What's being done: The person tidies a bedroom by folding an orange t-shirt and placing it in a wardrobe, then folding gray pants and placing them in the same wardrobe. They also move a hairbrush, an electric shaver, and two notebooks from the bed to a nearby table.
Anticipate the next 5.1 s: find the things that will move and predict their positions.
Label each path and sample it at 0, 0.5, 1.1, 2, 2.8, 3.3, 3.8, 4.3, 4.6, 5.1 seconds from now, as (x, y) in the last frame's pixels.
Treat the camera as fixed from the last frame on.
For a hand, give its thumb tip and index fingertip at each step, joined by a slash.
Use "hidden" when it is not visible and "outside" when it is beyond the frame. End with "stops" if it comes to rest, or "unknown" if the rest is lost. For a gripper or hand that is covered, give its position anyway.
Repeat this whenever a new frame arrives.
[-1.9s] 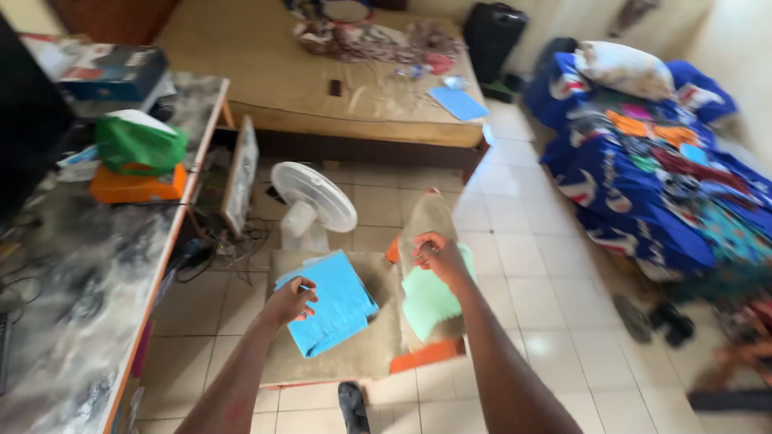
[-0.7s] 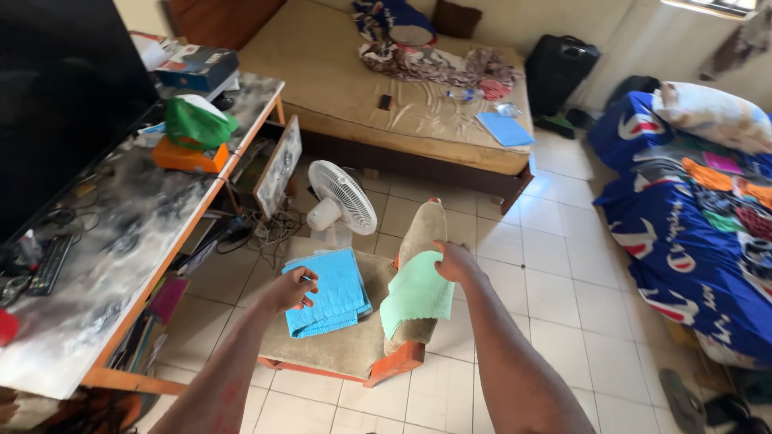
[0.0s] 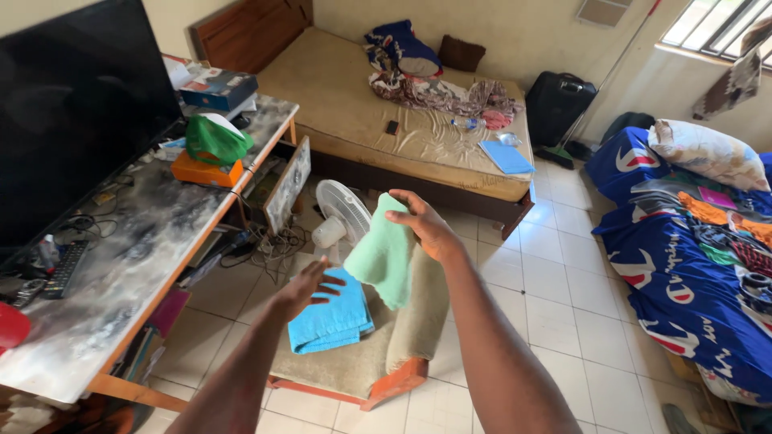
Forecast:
light green cloth: (384, 253) (302, 256) (264, 282) (312, 228) (348, 277) (324, 285) (324, 285) (324, 285) (324, 285) hidden
left hand: (323, 260)/(334, 266) (288, 243)/(274, 215) (271, 280)/(275, 256) (309, 241)/(306, 233) (261, 296)/(256, 282) (281, 287)/(282, 277) (303, 272)/(309, 272) (449, 350)/(446, 358) (539, 399)/(514, 408) (593, 397)/(569, 405)
right hand: (390, 215)/(390, 195) (331, 241)/(331, 221) (300, 279)/(311, 265) (336, 249)/(330, 237) (360, 296)/(364, 300) (370, 290)/(386, 279) (390, 280)/(405, 269) outside/(524, 432) outside outside

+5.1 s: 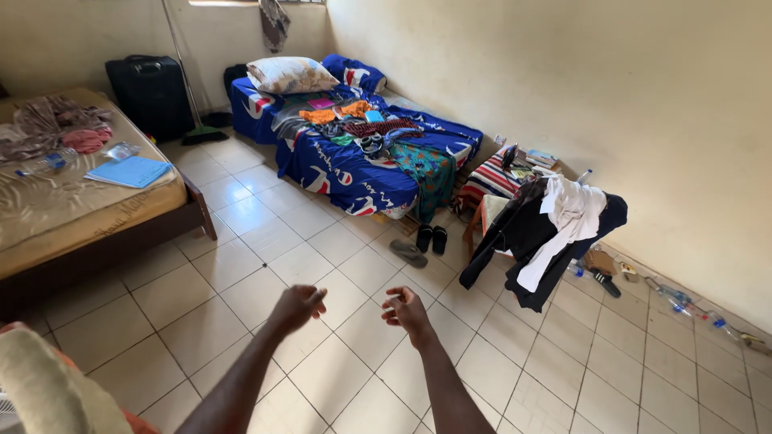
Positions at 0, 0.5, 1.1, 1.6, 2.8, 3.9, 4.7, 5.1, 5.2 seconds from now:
orange t-shirt: (334, 113) (334, 113) (334, 113) (334, 113) (334, 113) (334, 113) (334, 113) (334, 113) (348, 121)
left hand: (325, 290)/(321, 309) (300, 199)/(297, 214) (299, 147)/(299, 151) (316, 111)/(317, 115) (320, 72)/(320, 75) (307, 45)/(309, 47) (339, 50)/(340, 53) (347, 62)/(347, 65) (346, 65)/(346, 68)
right hand: (390, 300)/(388, 294) (367, 222)/(366, 222) (359, 164)/(358, 165) (366, 125)/(365, 127) (359, 89)/(358, 91) (342, 72)/(342, 74) (369, 89)/(369, 96) (373, 107)/(374, 114) (375, 113)/(376, 120)

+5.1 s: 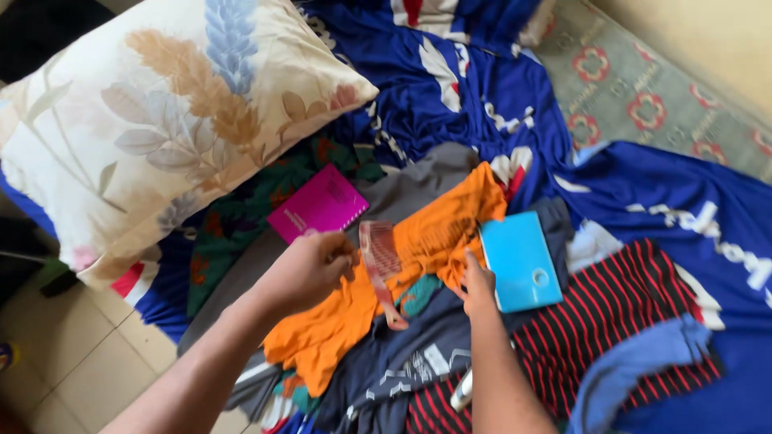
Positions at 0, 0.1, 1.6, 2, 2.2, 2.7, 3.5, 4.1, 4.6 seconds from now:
right hand: (467, 251)/(467, 262) (472, 245)/(470, 264) outside/(158, 396) unknown

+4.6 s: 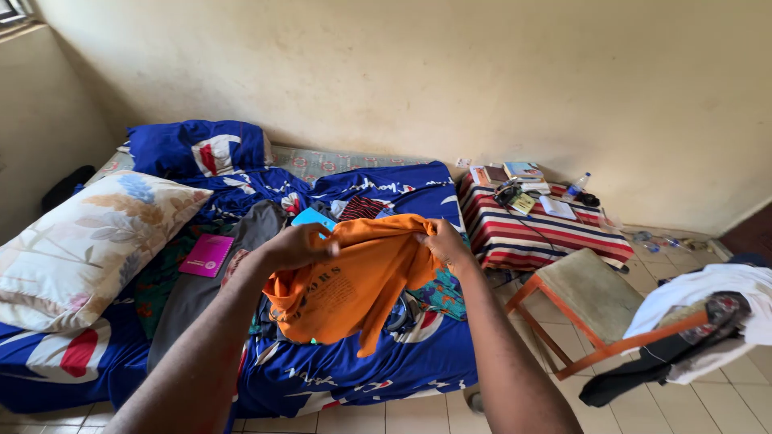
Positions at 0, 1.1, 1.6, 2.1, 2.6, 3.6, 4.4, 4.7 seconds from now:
orange t-shirt: (350, 277) (375, 282) (370, 284) (375, 251) (377, 257) (375, 307) stops
left hand: (335, 254)/(327, 235) (333, 225)/(338, 225) (316, 191)/(322, 193) (380, 180)/(372, 170) (346, 258)/(343, 245) (367, 264)/(381, 259) (362, 253)/(361, 255) (360, 239)/(348, 236)
right hand: (414, 235)/(413, 226) (468, 264)/(447, 237) (452, 225)/(446, 217) (390, 223)/(386, 199) (415, 192)/(399, 192) (421, 233)/(422, 229) (393, 281)/(387, 269) (387, 280)/(382, 268)

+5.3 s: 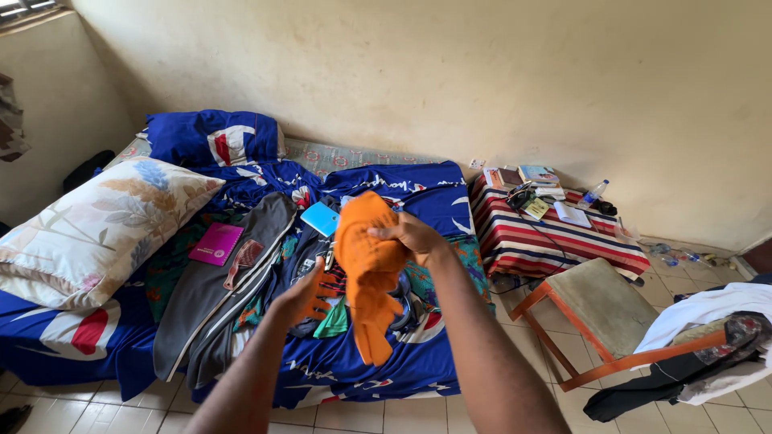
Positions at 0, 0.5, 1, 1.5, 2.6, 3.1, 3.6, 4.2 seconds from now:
orange t-shirt: (368, 268) (364, 260) (348, 285) (336, 280) (349, 282) (332, 278) (359, 323) outside
left hand: (320, 259)/(332, 280) (331, 237)/(344, 243) (335, 247)/(340, 245) (317, 241)/(330, 243) (342, 234)/(344, 250) (300, 257)/(330, 270) (337, 290)/(344, 286) outside
right hand: (371, 228)/(372, 220) (395, 231)/(388, 228) (371, 284)/(363, 260) (355, 277)/(345, 257) (348, 261)/(349, 259) (347, 262)/(337, 247) (396, 339)/(393, 312) outside/(544, 413)

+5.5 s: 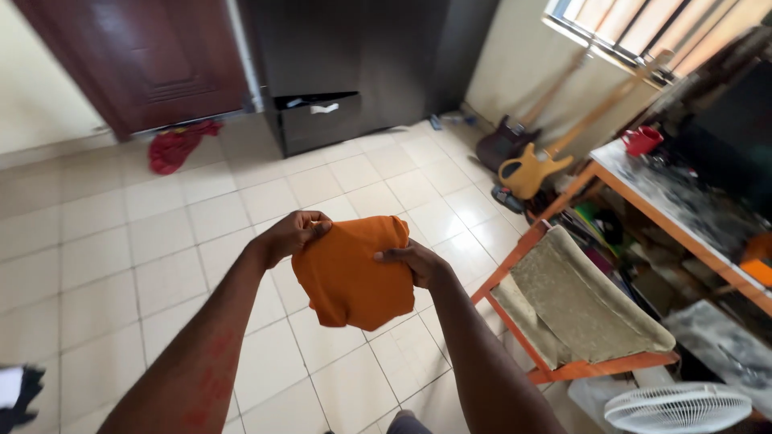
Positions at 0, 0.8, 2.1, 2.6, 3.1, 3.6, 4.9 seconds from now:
orange t-shirt: (356, 271) (438, 127) outside outside outside outside outside
dark wardrobe door: (396, 66) (396, 66) (396, 66) (396, 66) (396, 66) outside outside
left hand: (333, 223)/(334, 237) (384, 102)/(384, 112) (487, 5)/(485, 13) outside outside outside outside
right hand: (377, 257)/(374, 245) (463, 112)/(449, 120) outside outside outside outside outside

